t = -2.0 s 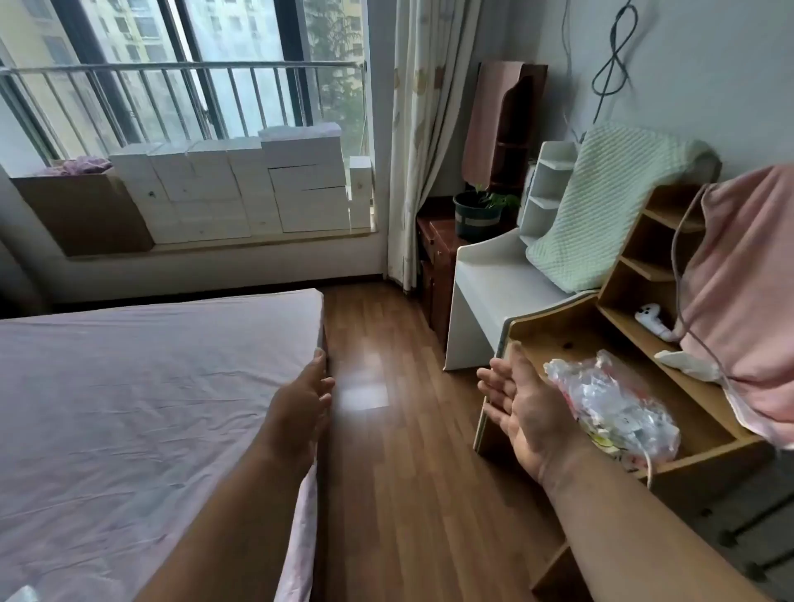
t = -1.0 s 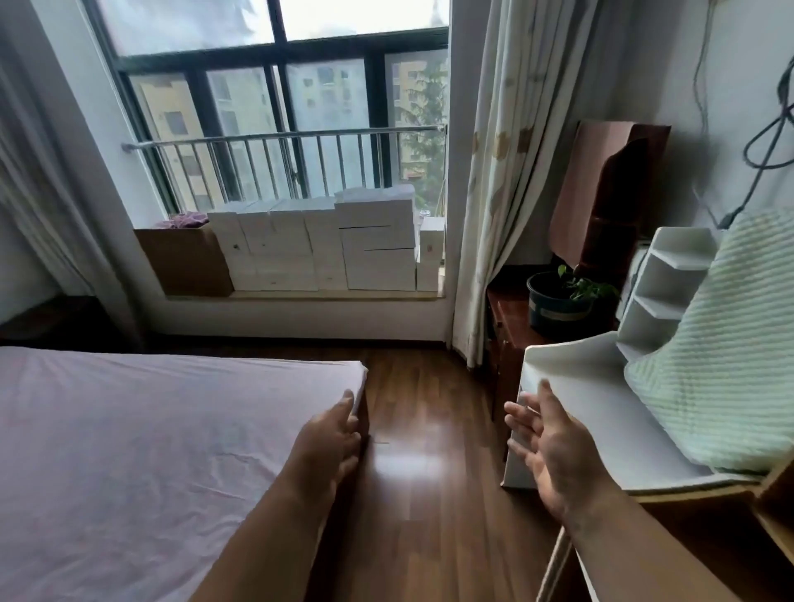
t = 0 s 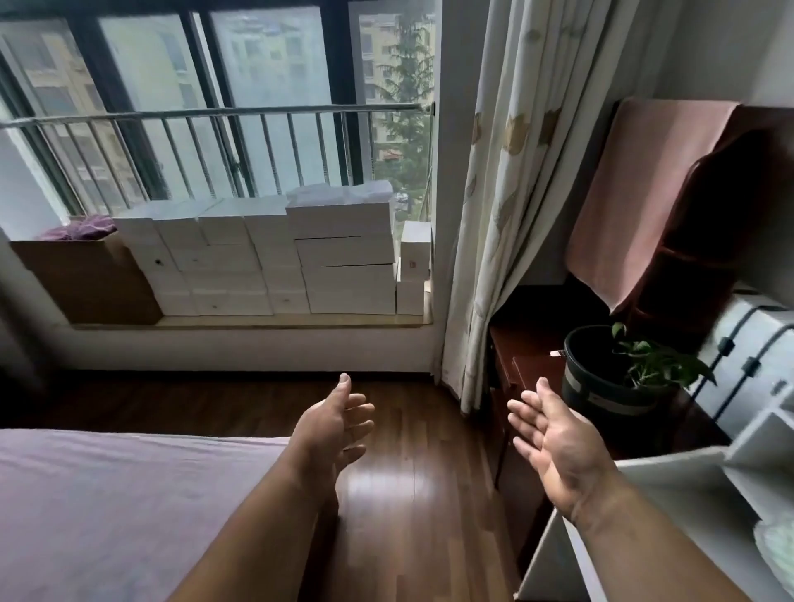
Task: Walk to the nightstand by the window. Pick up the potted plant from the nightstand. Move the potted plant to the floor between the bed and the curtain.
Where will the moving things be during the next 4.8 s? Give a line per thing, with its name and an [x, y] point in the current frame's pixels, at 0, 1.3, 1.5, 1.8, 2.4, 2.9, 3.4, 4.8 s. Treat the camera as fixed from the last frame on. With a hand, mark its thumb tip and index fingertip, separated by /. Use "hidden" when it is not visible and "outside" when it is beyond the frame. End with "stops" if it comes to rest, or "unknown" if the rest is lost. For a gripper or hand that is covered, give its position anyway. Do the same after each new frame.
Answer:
green potted plant: [619, 379] [619, 379] [619, 379] [619, 379] [618, 384] [621, 310] [541, 233] [279, 221]
left hand: [348, 377]/[368, 401] [514, 280]/[517, 298] [556, 297]/[559, 314] [555, 327]/[560, 331] [575, 361]/[583, 365] [583, 286]/[592, 304] [507, 227]/[515, 236] [256, 227]/[258, 233]
right hand: [534, 384]/[518, 396] [650, 329]/[643, 343] [685, 370]/[677, 387] [701, 410]/[686, 422] [651, 430]/[644, 415] [668, 330]/[651, 329] [583, 232]/[559, 231] [298, 212]/[290, 219]

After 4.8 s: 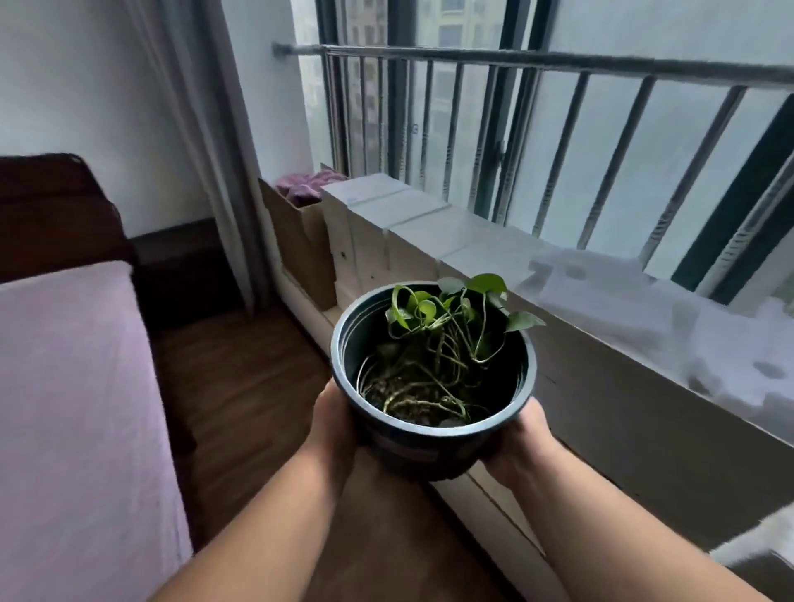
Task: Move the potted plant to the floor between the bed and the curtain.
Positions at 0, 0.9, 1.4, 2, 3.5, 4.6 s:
green potted plant: [433, 372] [241, 255] [206, 215] [168, 186] [148, 168] [171, 220]
left hand: [364, 372]/[376, 370] [178, 269]/[199, 262] [157, 227]/[172, 227] [131, 197]/[142, 196] [117, 176]/[125, 173] [145, 228]/[152, 226]
right hand: [494, 367]/[470, 364] [284, 254]/[271, 255] [235, 203]/[226, 211] [193, 177]/[186, 187] [173, 167]/[166, 171] [193, 218]/[191, 224]

